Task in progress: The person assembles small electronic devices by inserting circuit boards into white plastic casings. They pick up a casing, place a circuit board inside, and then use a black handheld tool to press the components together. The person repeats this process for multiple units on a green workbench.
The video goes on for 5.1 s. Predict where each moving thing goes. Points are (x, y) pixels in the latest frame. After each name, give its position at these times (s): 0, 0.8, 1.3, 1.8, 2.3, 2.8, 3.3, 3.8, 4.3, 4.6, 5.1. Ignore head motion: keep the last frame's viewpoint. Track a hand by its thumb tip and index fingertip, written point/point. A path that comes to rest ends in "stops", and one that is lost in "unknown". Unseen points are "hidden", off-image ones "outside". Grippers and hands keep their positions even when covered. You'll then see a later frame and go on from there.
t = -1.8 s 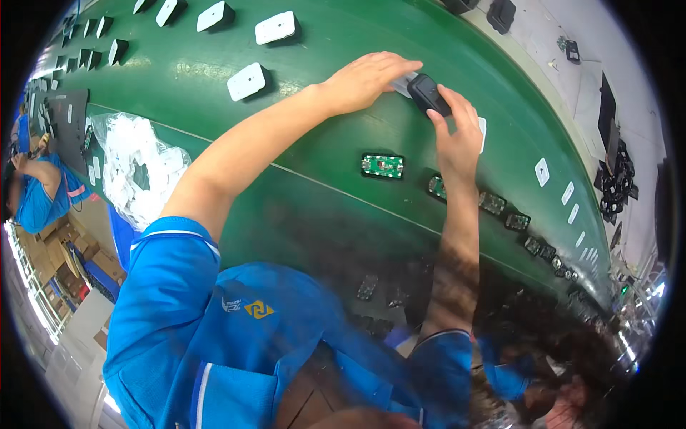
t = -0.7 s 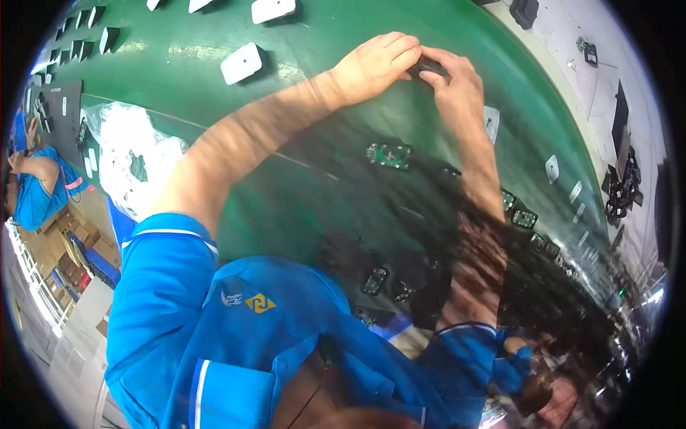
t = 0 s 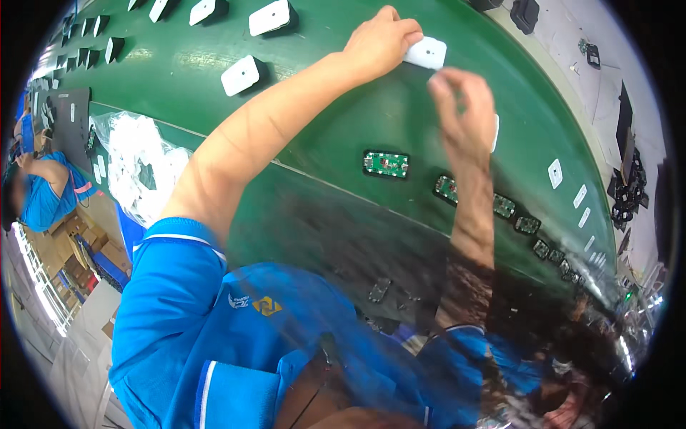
black device housing: (424, 64) hidden hidden hidden hidden hidden (424, 48) stops
white plastic cover: (426, 51) (417, 40) stops
black device housing: hidden (513, 152) (514, 153) (487, 130) (483, 127) (470, 101) (460, 106) (449, 111) stops
white plastic cover: (494, 132) (490, 131) (493, 140) (485, 132) (476, 124) (467, 116) (432, 104) (447, 106) stops
black device housing: hidden hidden hidden hidden hidden hidden (536, 185) (553, 208) (555, 209) (564, 199) (550, 170)
left hand: (415, 39)/(413, 32) (489, 150)/(474, 112) (481, 133)/(500, 127) (453, 111)/(492, 115) (453, 117)/(488, 116) (460, 106)/(453, 95) (435, 92)/(419, 69) (549, 186)/(558, 171) (532, 165)/(550, 168) (537, 166)/(554, 162) (530, 149)/(552, 161)
right hand: (432, 81)/(442, 76) (534, 147)/(518, 154) (512, 165)/(525, 149) (487, 143)/(501, 124) (487, 139)/(496, 120) (443, 184)/(468, 155) (545, 189)/(551, 180) (571, 208)/(565, 206) (553, 220)/(565, 206) (559, 208)/(572, 198) (549, 178)/(558, 165)

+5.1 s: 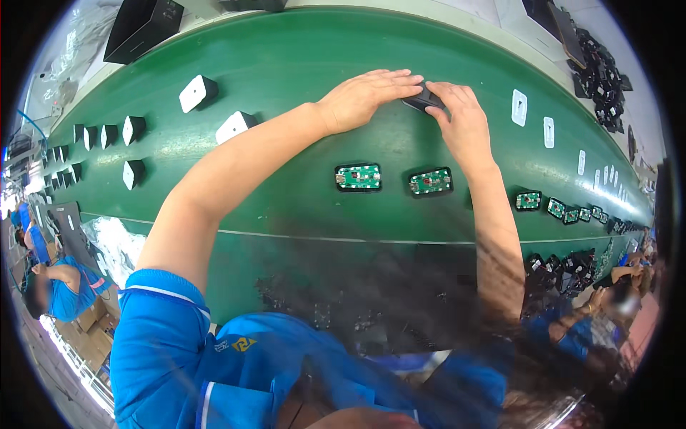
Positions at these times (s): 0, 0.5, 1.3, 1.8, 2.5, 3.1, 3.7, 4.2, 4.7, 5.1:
black device housing: (424, 99) (419, 101) (421, 78) hidden hidden hidden hidden (364, 88) stops
white plastic cover: hidden hidden (416, 89) (376, 79) (392, 58) stops
left hand: (385, 94)/(418, 87) (375, 97)/(416, 93) (407, 79)/(400, 69) (383, 54)/(365, 68) (238, 300)/(237, 299) (223, 300)/(229, 297) (226, 303)/(234, 303) (261, 310)/(268, 311) (144, 271)/(139, 267) (156, 264)/(143, 253)
right hand: (432, 108)/(430, 86) (438, 113)/(427, 89) (452, 70)/(457, 56) (573, 358)/(575, 329) (278, 302)/(281, 296) (270, 291)/(272, 286) (294, 274)/(297, 268) (322, 294)/(325, 287) (262, 327)/(259, 320) (251, 341)/(250, 333)

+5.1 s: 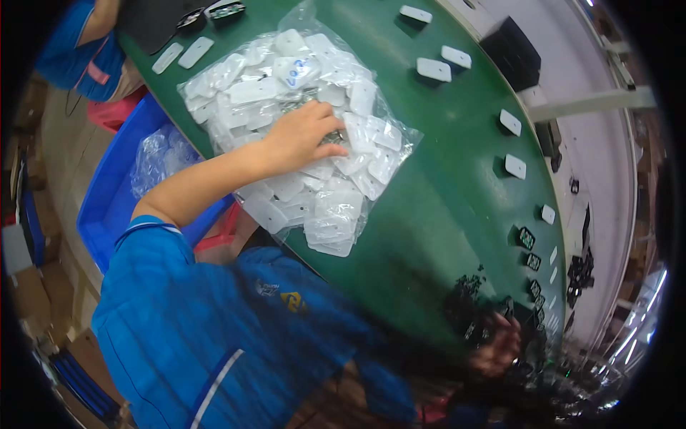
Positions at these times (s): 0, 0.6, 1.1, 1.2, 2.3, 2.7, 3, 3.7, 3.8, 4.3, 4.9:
white plastic cover: hidden hidden (338, 93) (339, 93) (439, 271) (432, 270) (424, 286) (442, 266) (441, 266) (433, 270) (429, 287)
small black button: hidden hidden hidden hidden (454, 268) (457, 270) (450, 270) (436, 270) (433, 270) (430, 272) (424, 288)
left hand: (340, 160)/(337, 131) (343, 147)/(350, 129) (335, 98)/(352, 84) (328, 90)/(344, 76) (445, 269)/(452, 264) (435, 265)/(447, 243) (431, 281)/(440, 253) (425, 268)/(426, 266) (424, 270)/(427, 267) (419, 272)/(419, 268) (419, 286)/(418, 282)
right hand: (490, 311)/(495, 303) (490, 354)/(497, 347) (538, 410)/(546, 406) (554, 382)/(562, 376) (459, 273)/(459, 272) (455, 276)/(454, 274) (448, 270)/(450, 270) (437, 276)/(440, 279) (437, 275)/(440, 280) (434, 279)/(446, 278) (427, 289)/(434, 290)

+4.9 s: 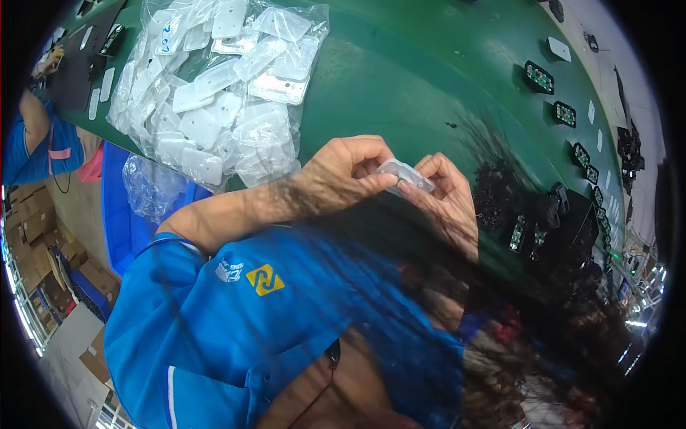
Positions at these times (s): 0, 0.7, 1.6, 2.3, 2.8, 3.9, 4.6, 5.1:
black device housing: (539, 77) (539, 77) (539, 77) (530, 55) (469, 88) (403, 129) (416, 130) (412, 131)
white plastic cover: (405, 177) (411, 162) (408, 164) (393, 125) (407, 125) hidden hidden hidden
small black button: (399, 180) (405, 169) (406, 161) (392, 113) hidden hidden hidden hidden
left hand: (388, 179)/(388, 174) (396, 170)/(393, 167) (395, 154)/(396, 159) (397, 123)/(395, 89) (379, 128)/(410, 104) (353, 138)/(394, 120) (349, 125)/(401, 113) (353, 134)/(401, 119)
right hand: (401, 181)/(416, 179) (406, 180)/(417, 172) (407, 169)/(414, 164) (515, 56)/(529, 46) (468, 97)/(482, 73) (416, 147)/(410, 118) (427, 147)/(431, 117) (427, 148)/(423, 120)

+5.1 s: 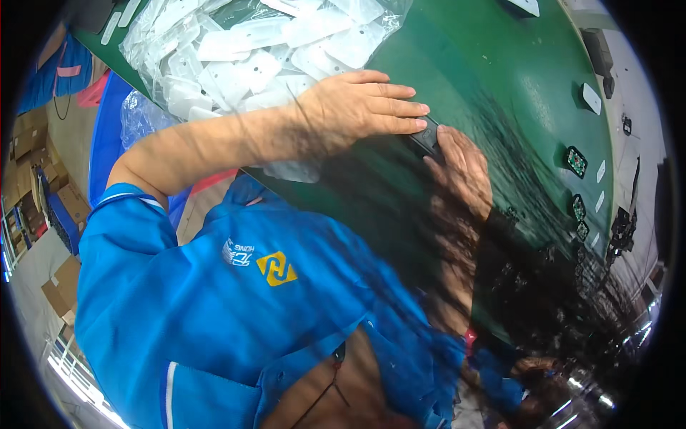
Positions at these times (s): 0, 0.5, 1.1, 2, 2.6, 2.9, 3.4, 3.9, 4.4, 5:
black device housing: (427, 135) (451, 139) (464, 132) (471, 18) (483, 21) stops
white plastic cover: hidden hidden (480, 116) (479, 7) stops
white plastic cover: hidden hidden hidden hidden hidden (281, 27) (453, 202) (465, 203) (459, 212) (456, 186)
small black button: hidden hidden hidden hidden hidden (473, 168) (450, 205) (454, 204) (453, 214) (456, 180)
left hand: (367, 122)/(420, 122) (417, 144)/(437, 119) (475, 108)/(470, 101) outside (289, 15)/(272, 4) (270, 31)/(266, 8) (430, 198)/(432, 189) (441, 208)/(446, 201) (444, 214)/(441, 206) (446, 160)/(450, 159)
right hand: (436, 156)/(441, 129) (448, 146)/(460, 120) (503, 118)/(491, 98) (484, 171)/(489, 169) (487, 177)/(487, 173) (483, 178)/(483, 171) (454, 214)/(463, 213) (455, 210)/(458, 219) (453, 219)/(471, 209) (470, 196)/(479, 183)

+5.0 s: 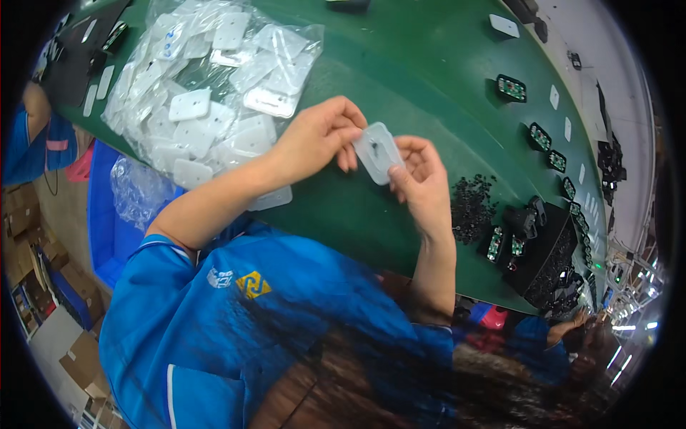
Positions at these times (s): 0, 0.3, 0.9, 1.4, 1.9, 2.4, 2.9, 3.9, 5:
black device housing: (511, 88) (504, 88) (435, 155) (384, 140) (374, 137) (373, 140) (376, 140) (428, 125) (438, 50)
white plastic cover: (377, 152) (370, 138) (382, 132) (358, 133) hidden hidden hidden (437, 105) (440, 37)
small black button: (375, 147) (371, 131) hidden hidden hidden hidden hidden hidden hidden
left hand: (356, 131)/(361, 130) (367, 113)/(371, 109) (363, 159)/(379, 123) (335, 134)/(365, 113) (331, 145)/(368, 127) (332, 146)/(369, 127) (345, 151)/(372, 125) (431, 99)/(421, 94) outside
right hand: (395, 156)/(403, 143) (502, 93)/(511, 75) (442, 151)/(451, 129) (399, 160)/(403, 132) (390, 153)/(386, 128) (390, 153)/(383, 133) (390, 154)/(385, 131) (456, 110)/(460, 93) (508, 189)/(511, 188)

